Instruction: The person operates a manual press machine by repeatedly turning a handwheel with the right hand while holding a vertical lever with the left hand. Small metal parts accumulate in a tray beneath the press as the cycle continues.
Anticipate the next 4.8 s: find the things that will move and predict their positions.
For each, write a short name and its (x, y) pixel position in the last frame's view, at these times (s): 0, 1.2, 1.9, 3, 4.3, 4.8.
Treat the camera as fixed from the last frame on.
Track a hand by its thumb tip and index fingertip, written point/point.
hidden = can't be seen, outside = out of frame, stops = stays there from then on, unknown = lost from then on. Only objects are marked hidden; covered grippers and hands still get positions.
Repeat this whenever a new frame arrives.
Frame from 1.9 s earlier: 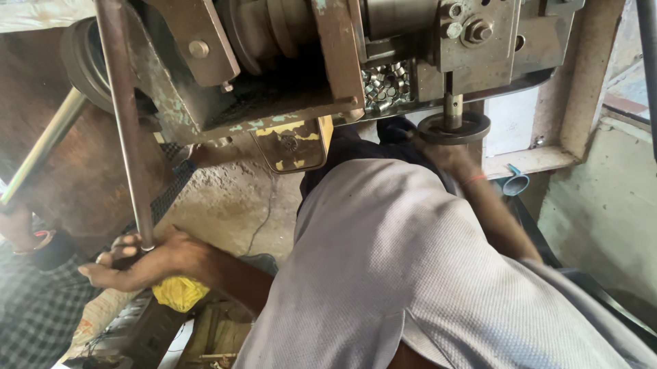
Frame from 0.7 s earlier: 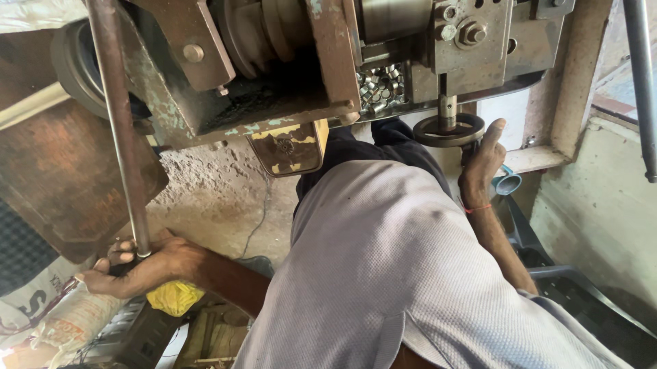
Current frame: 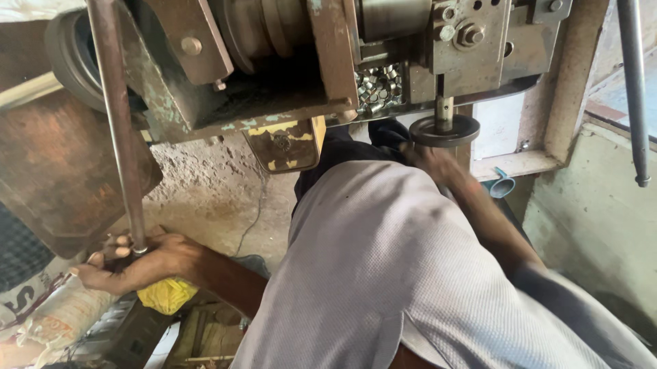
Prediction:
right hand: (423, 150)/(422, 147) (495, 125)/(458, 136) (459, 133)/(452, 137) (426, 143)/(422, 145) (431, 161)/(428, 160) (418, 153)/(421, 151)

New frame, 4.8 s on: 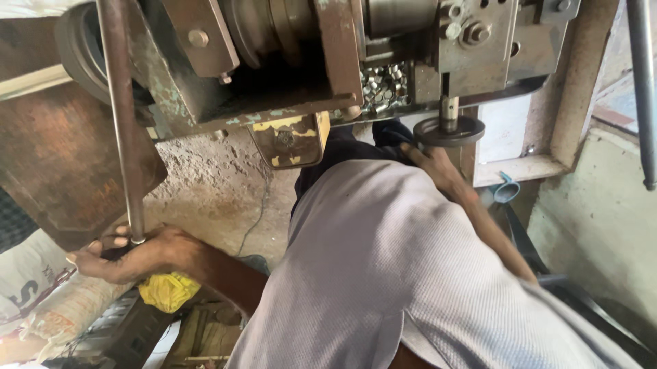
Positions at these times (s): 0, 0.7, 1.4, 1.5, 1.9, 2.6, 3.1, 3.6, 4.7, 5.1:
right hand: (420, 152)/(423, 150) (501, 128)/(465, 133) (409, 143)/(415, 148) (421, 142)/(423, 129) (422, 150)/(423, 147) (432, 137)/(427, 130) (497, 124)/(457, 132) (420, 141)/(421, 143) (452, 137)/(446, 133) (480, 127)/(453, 132)

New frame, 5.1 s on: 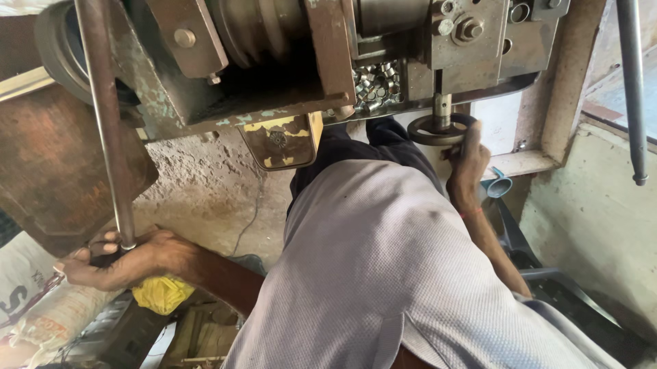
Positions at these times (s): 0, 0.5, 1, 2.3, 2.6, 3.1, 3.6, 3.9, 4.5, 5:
long steel lever: (106, 118) (106, 122) (109, 120) (112, 120) (112, 120) (110, 121) (121, 122) (111, 121) (115, 122) (116, 124)
right hand: (477, 127)/(450, 131) (499, 126)/(464, 149) (460, 142)/(451, 146) (495, 125)/(458, 131) (500, 126)/(460, 135) (465, 143)/(453, 145) (431, 135)/(425, 129) (448, 139)/(445, 125) (492, 128)/(461, 126) (471, 134)/(448, 149)

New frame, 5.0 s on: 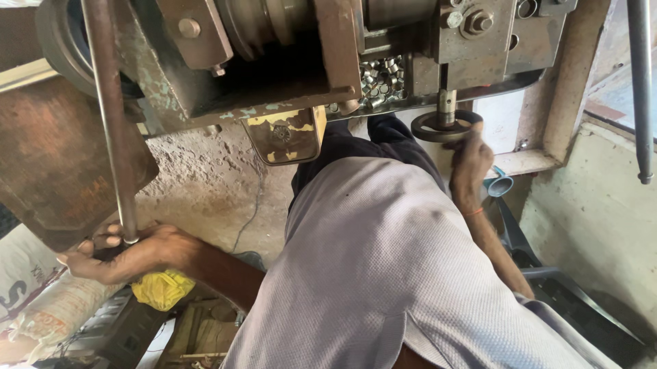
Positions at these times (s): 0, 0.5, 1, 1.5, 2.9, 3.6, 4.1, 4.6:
right hand: (473, 129)/(448, 144) (448, 149)/(438, 152) (419, 138)/(421, 125) (423, 138)/(421, 140) (418, 149)/(418, 147) (445, 132)/(442, 122) (495, 122)/(458, 125) (450, 132)/(444, 137)

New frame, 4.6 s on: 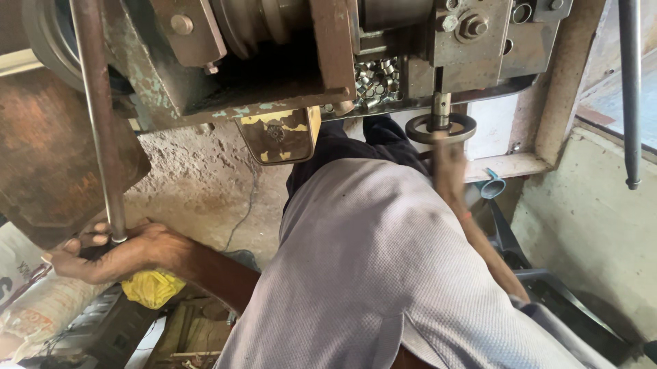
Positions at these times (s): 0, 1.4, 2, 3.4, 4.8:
right hand: (444, 132)/(438, 138) (415, 144)/(410, 142) (499, 123)/(460, 140) (446, 134)/(441, 122) (461, 125)/(447, 131)

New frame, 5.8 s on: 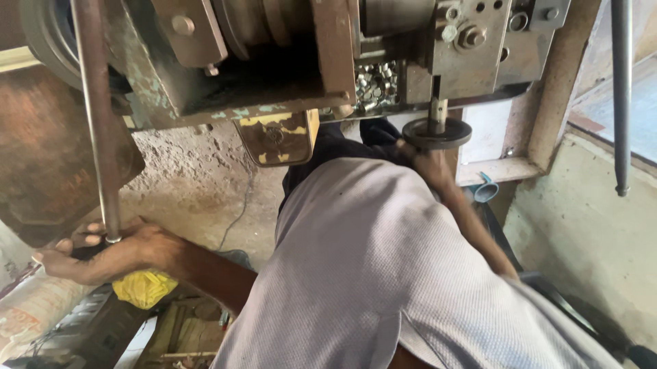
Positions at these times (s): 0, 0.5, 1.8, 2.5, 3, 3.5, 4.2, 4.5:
dark metal handwheel: (436, 132) (439, 130) (442, 128) (434, 128) (423, 106) stops
long steel lever: (97, 115) (98, 116) (101, 113) (87, 102) (64, 112) (72, 131) (125, 97) (135, 99)
short grey metal bar: hidden hidden hidden hidden hidden hidden (512, 125) (648, 3)
left hand: (45, 258)/(65, 243) (44, 257)/(68, 245) (51, 259)/(77, 244) (57, 250)/(80, 243) (82, 260)/(100, 255) (95, 250)/(117, 239) (116, 227)/(137, 213) (136, 221)/(128, 201)
right hand: (415, 140)/(415, 135) (485, 128)/(448, 130) (426, 137)/(420, 132) (397, 148)/(401, 146) (400, 140)/(397, 133) (468, 12)/(464, 16) (501, 134)/(500, 128) (613, 8)/outside

